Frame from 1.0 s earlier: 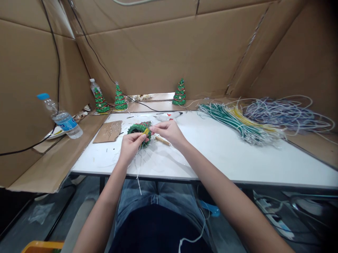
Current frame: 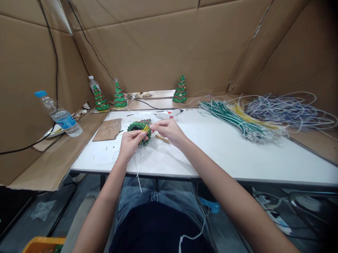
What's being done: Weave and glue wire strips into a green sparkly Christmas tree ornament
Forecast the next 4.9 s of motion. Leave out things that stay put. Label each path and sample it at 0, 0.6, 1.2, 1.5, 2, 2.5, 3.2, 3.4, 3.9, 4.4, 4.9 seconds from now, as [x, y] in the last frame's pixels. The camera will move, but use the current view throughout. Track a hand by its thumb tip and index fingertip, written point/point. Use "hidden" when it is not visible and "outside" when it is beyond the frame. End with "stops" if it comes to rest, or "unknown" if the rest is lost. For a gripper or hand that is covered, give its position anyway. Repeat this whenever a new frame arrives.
bunch of thin yellow wires: [146, 129] [146, 128] [146, 128] [146, 128] [147, 128] [146, 128] [147, 129] [147, 128] [146, 129] [145, 129] [135, 129]
left hand: [147, 132]/[148, 139] [147, 131]/[148, 139] [147, 130]/[148, 140] [148, 131]/[148, 139] [148, 131]/[150, 138] [148, 131]/[149, 140] [148, 131]/[150, 139] [149, 132]/[151, 137] [147, 132]/[147, 140] [147, 132]/[148, 139] [139, 134]/[141, 128]
right hand: [150, 126]/[152, 131] [149, 126]/[149, 130] [148, 126]/[150, 131] [149, 126]/[150, 130] [150, 125]/[150, 128] [149, 126]/[149, 129] [150, 126]/[150, 129] [150, 125]/[150, 128] [151, 127]/[149, 129] [144, 129]/[143, 132] [134, 129]/[136, 134]

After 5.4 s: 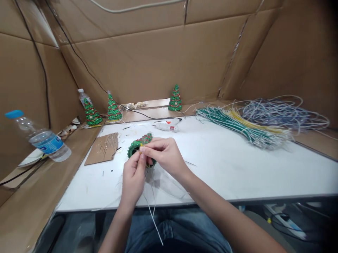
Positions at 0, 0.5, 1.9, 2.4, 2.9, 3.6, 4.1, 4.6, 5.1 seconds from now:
bunch of thin yellow wires: [142, 147] [143, 156] [142, 161] [141, 161] [141, 161] [143, 162] stops
left hand: [146, 152]/[150, 162] [145, 161]/[147, 174] [144, 165]/[147, 178] [143, 165]/[146, 178] [143, 164]/[145, 178] [144, 165]/[147, 179] [144, 165]/[147, 179] [146, 166]/[151, 178] [145, 167]/[153, 177]
right hand: [140, 149]/[141, 155] [139, 159]/[142, 165] [143, 163]/[145, 166] [144, 163]/[145, 165] [145, 164]/[144, 165] [145, 163]/[145, 166] [145, 162]/[146, 166] stops

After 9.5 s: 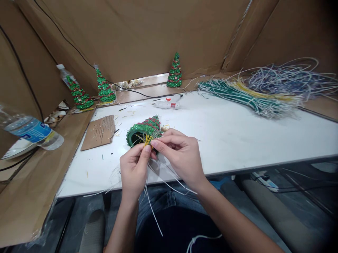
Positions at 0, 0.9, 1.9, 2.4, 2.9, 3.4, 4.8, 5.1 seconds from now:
left hand: [150, 145]/[155, 157] [150, 145]/[157, 154] [150, 146]/[158, 153] [150, 146]/[158, 151] [151, 146]/[157, 152] [150, 146]/[158, 152] [151, 146]/[158, 148] [152, 147]/[159, 151]

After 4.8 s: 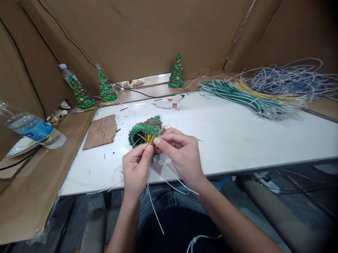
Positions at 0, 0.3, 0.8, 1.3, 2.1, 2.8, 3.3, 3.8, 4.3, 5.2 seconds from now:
left hand: [153, 146]/[160, 148] [154, 147]/[162, 151] [154, 146]/[155, 159] [154, 146]/[155, 160] [155, 145]/[158, 157] stops
right hand: [155, 139]/[154, 144] [156, 139]/[155, 143] [155, 140]/[154, 144] [155, 139]/[153, 142] [159, 140]/[157, 134] [155, 135]/[151, 138] [156, 135]/[155, 139] [157, 135]/[155, 141] [163, 126]/[157, 127] [162, 132]/[169, 140]

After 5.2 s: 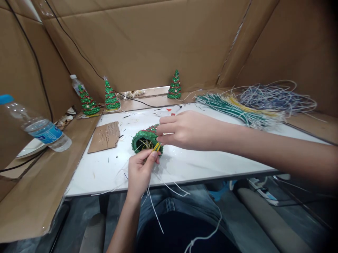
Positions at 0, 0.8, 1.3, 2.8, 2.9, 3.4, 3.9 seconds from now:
bunch of thin yellow wires: [157, 148] [163, 153] [170, 149] [177, 141] [177, 140] [174, 144] [175, 143]
left hand: [157, 151]/[160, 162] [163, 154]/[165, 165] [162, 152]/[167, 150] [171, 147]/[177, 145] [171, 150]/[178, 146] [172, 146]/[175, 150] [176, 145]/[178, 151]
right hand: [162, 138]/[169, 145] [172, 153]/[174, 157] [180, 151]/[178, 152] [182, 146]/[183, 148] [181, 147]/[183, 149] [188, 147]/[175, 139] [180, 143]/[179, 149]

